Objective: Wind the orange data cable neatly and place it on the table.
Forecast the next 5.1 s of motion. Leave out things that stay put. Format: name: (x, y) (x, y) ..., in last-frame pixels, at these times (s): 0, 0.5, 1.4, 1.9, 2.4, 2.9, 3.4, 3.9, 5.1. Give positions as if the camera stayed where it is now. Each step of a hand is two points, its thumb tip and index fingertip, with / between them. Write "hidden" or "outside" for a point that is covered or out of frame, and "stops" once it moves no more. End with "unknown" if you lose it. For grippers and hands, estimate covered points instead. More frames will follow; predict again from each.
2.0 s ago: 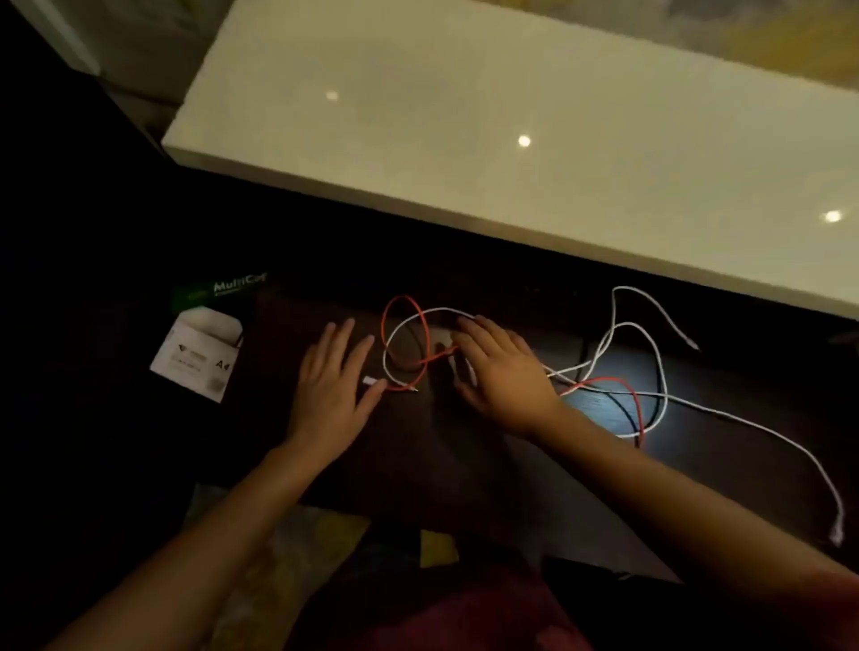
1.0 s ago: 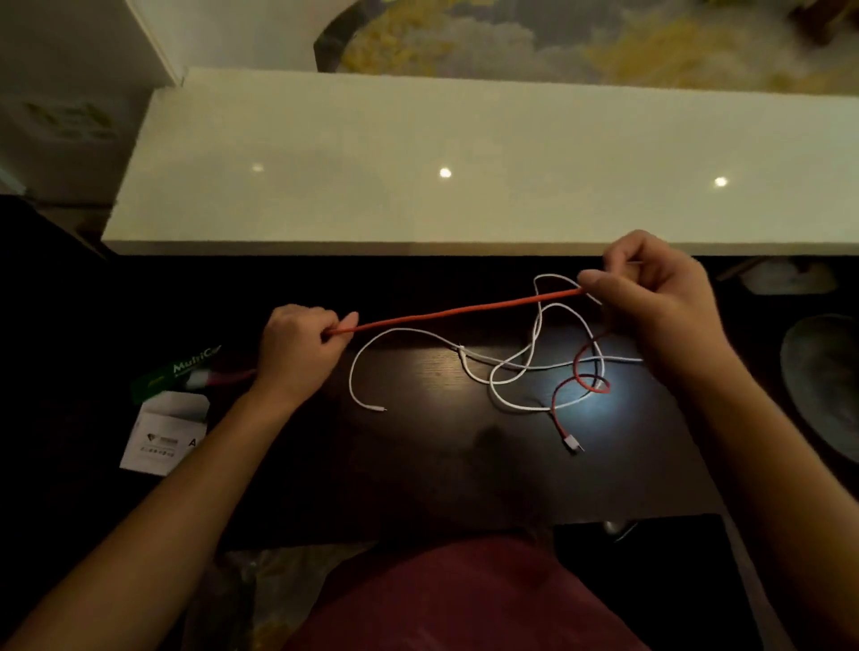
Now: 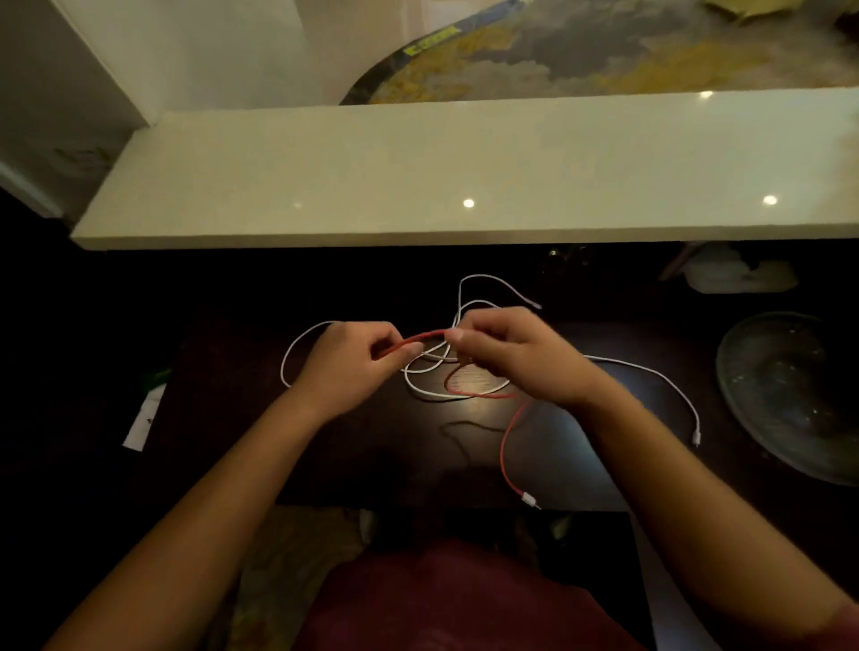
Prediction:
orange data cable: (432, 336) (506, 286) (475, 337) (473, 323) (351, 264) (380, 343) (407, 361) (410, 396) (390, 388)
left hand: (419, 342)/(400, 359) (529, 376)/(545, 394) (431, 330)/(460, 304) (502, 361)/(492, 375) (381, 301)/(467, 272) (426, 335)/(446, 331) (440, 375)/(471, 333) (465, 423)/(453, 446) (437, 416)/(448, 343)
right hand: (449, 335)/(466, 365) (540, 214)/(547, 250) (512, 313)/(529, 353) (511, 294)/(501, 325) (481, 311)/(489, 348) (433, 413)/(457, 441) (443, 394)/(444, 423) (458, 388)/(435, 387) (445, 405)/(429, 408)

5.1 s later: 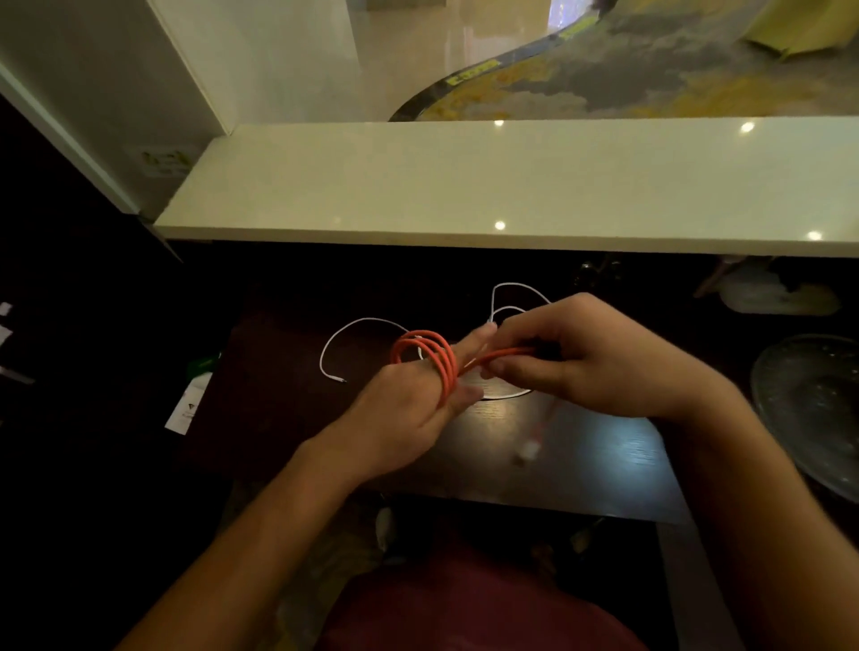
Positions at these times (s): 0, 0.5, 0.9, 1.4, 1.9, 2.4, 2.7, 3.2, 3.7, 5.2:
orange data cable: (438, 357) (447, 363) (501, 376) (420, 314) (485, 346) (483, 320) (472, 314) (498, 338) (491, 343) (467, 361)
left hand: (479, 386)/(492, 321) (494, 384)/(499, 373) (579, 411)/(608, 387) (475, 328)/(470, 265) (533, 365)/(526, 395) (519, 315)/(528, 381) (517, 306)/(505, 360) (459, 314)/(492, 321) (477, 358)/(495, 367) (467, 356)/(460, 313)
right hand: (490, 369)/(475, 371) (523, 339)/(499, 348) (457, 312)/(480, 328) (498, 350)/(493, 340) (498, 313)/(510, 307) (502, 296)/(514, 327) (502, 293)/(501, 312) (535, 273)/(530, 301) (519, 284)/(513, 314) (481, 315)/(484, 335)

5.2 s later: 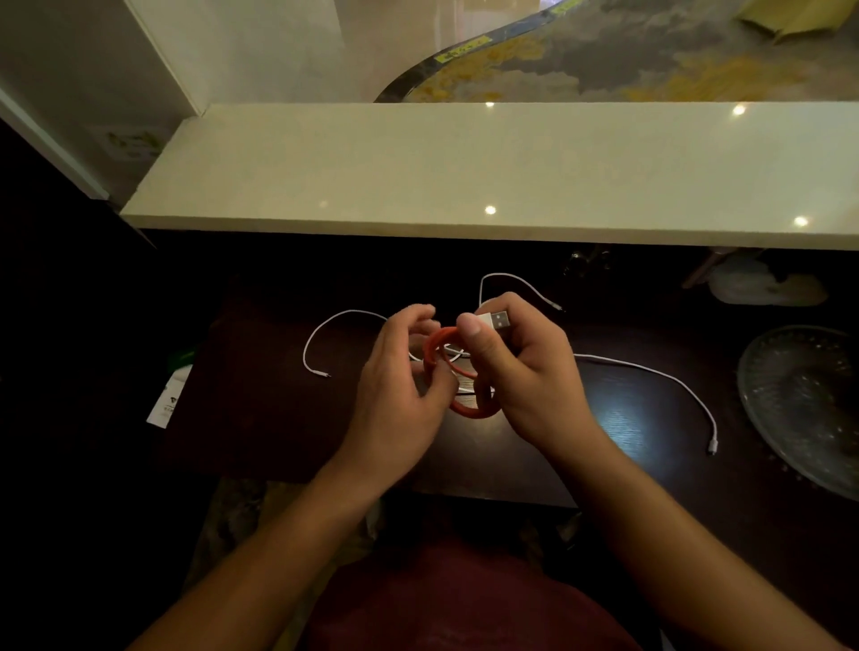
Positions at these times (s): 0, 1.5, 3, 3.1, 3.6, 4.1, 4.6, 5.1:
orange data cable: (450, 365) (482, 358) (447, 382) (448, 379) (457, 386) (437, 365) (433, 377) (428, 370)
left hand: (450, 358)/(443, 313) (453, 382)/(435, 416) (441, 340)/(454, 336) (449, 347)/(454, 332) (447, 319)/(464, 299) (449, 316)/(439, 327) (447, 343)/(440, 356) (440, 336)/(450, 347)
right hand: (463, 318)/(468, 338) (500, 297)/(509, 324) (476, 320)/(466, 342) (478, 319)/(470, 342) (468, 322)/(424, 364) (440, 378)/(424, 368) (451, 380)/(448, 374) (453, 361)/(466, 361)

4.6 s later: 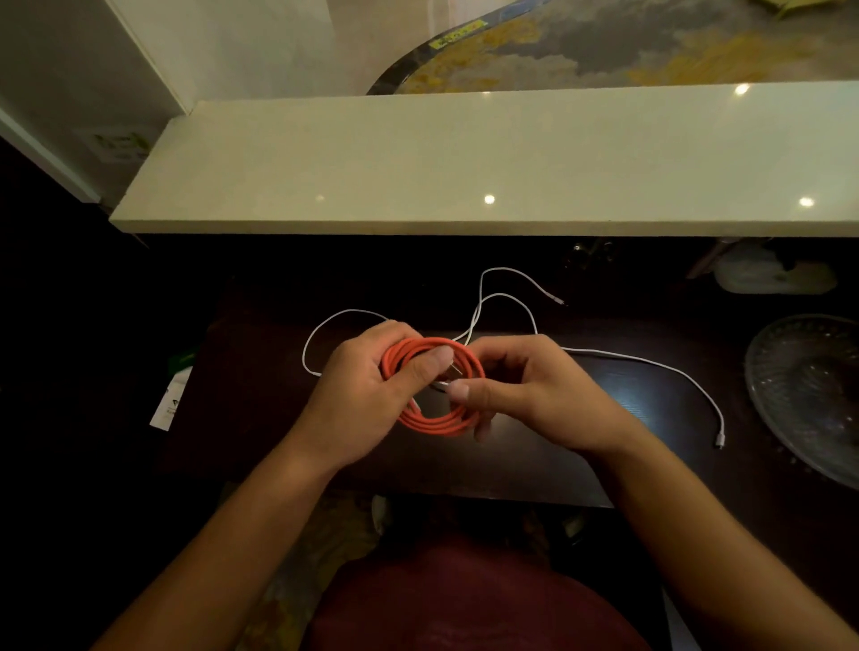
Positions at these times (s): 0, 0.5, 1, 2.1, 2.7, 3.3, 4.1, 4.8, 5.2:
orange data cable: (432, 385) (428, 379) (432, 384) (406, 383) (414, 393) (410, 410) (413, 457) (387, 390) (398, 391)
left hand: (446, 351)/(439, 363) (438, 345)/(449, 355) (438, 355)/(447, 327) (416, 352)/(419, 347) (420, 354)/(426, 355) (397, 352)/(424, 356) (421, 405)/(442, 384) (386, 351)/(392, 330) (384, 346)/(402, 337)
right hand: (451, 388)/(447, 381) (453, 367)/(466, 367) (455, 390)/(453, 377) (460, 365)/(415, 367) (426, 393)/(420, 372) (426, 384)/(433, 387) (444, 426)/(463, 435) (412, 367)/(416, 362) (410, 381)/(408, 384)

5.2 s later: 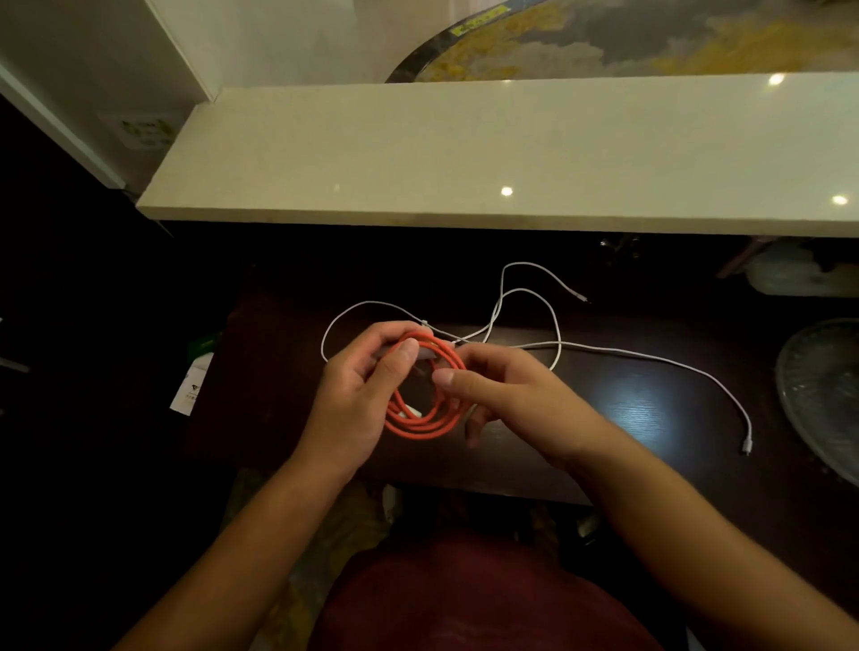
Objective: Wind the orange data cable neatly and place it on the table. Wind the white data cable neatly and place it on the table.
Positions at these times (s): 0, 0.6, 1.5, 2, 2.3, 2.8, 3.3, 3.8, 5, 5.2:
orange data cable: (423, 387) (437, 377) (400, 387) (281, 384) (265, 401) stops
white data cable: (544, 344) (544, 344) (544, 344) (544, 344) (544, 344) (544, 344) (544, 344) (386, 272) (560, 323) (526, 276)
left hand: (414, 341)/(431, 333) (408, 347)/(425, 335) (368, 359)/(386, 352) (267, 394)/(272, 368) (254, 409)/(257, 392) (253, 401)/(256, 390) (285, 333)/(288, 324) (344, 306)/(346, 312) (542, 235)/(614, 229) (578, 317)/(586, 303)
right hand: (439, 378)/(435, 380) (448, 367)/(446, 363) (423, 384)/(418, 365) (309, 376)/(306, 371) (287, 397)/(287, 392) (290, 388)/(290, 392) (370, 319)/(384, 301) (371, 290)/(371, 294) (556, 339)/(545, 365) (563, 337)/(559, 362)

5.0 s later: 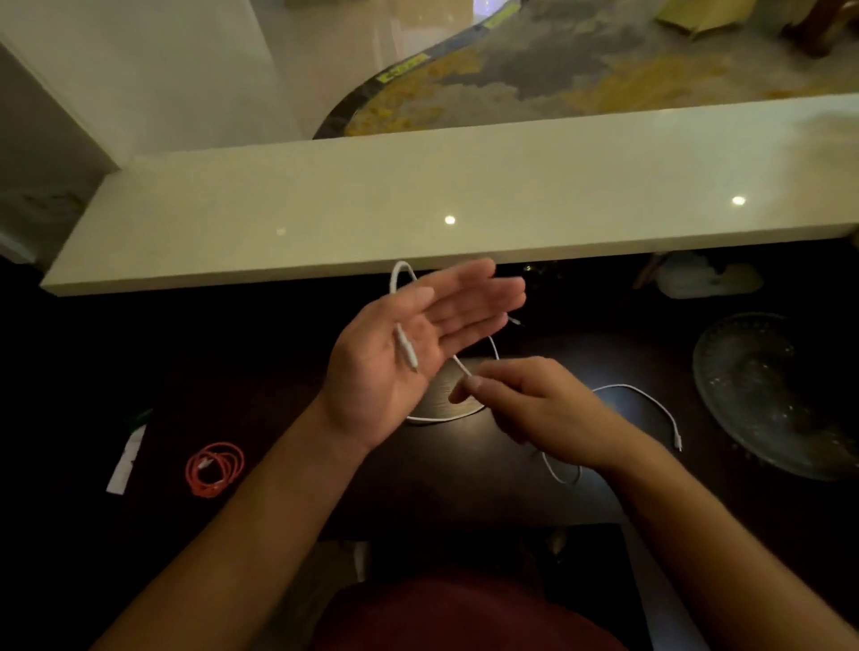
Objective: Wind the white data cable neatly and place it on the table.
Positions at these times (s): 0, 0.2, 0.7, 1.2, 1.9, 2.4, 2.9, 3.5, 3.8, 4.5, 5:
white data cable: (462, 366) (431, 321) (430, 349) (259, 320) (307, 319) (312, 333) (349, 346) (357, 338) (309, 314) (335, 341) (387, 381)
left hand: (427, 289)/(492, 276) (477, 359)/(490, 340) (362, 478)/(414, 472) (155, 330)/(225, 307) (127, 358)/(217, 358) (269, 341)/(303, 318) (329, 383)/(348, 372) (202, 363)/(300, 426) (251, 306)/(289, 292) (299, 341)/(331, 341) (309, 412)/(319, 447)
right hand: (467, 379)/(461, 404) (471, 377)/(471, 401) (367, 301)/(368, 316) (292, 431)/(303, 460) (307, 323)/(328, 342) (290, 376)/(313, 403) (314, 412)/(348, 420) (324, 358)/(337, 386) (332, 404)/(323, 382) (327, 374)/(299, 386) (300, 380)/(313, 354)

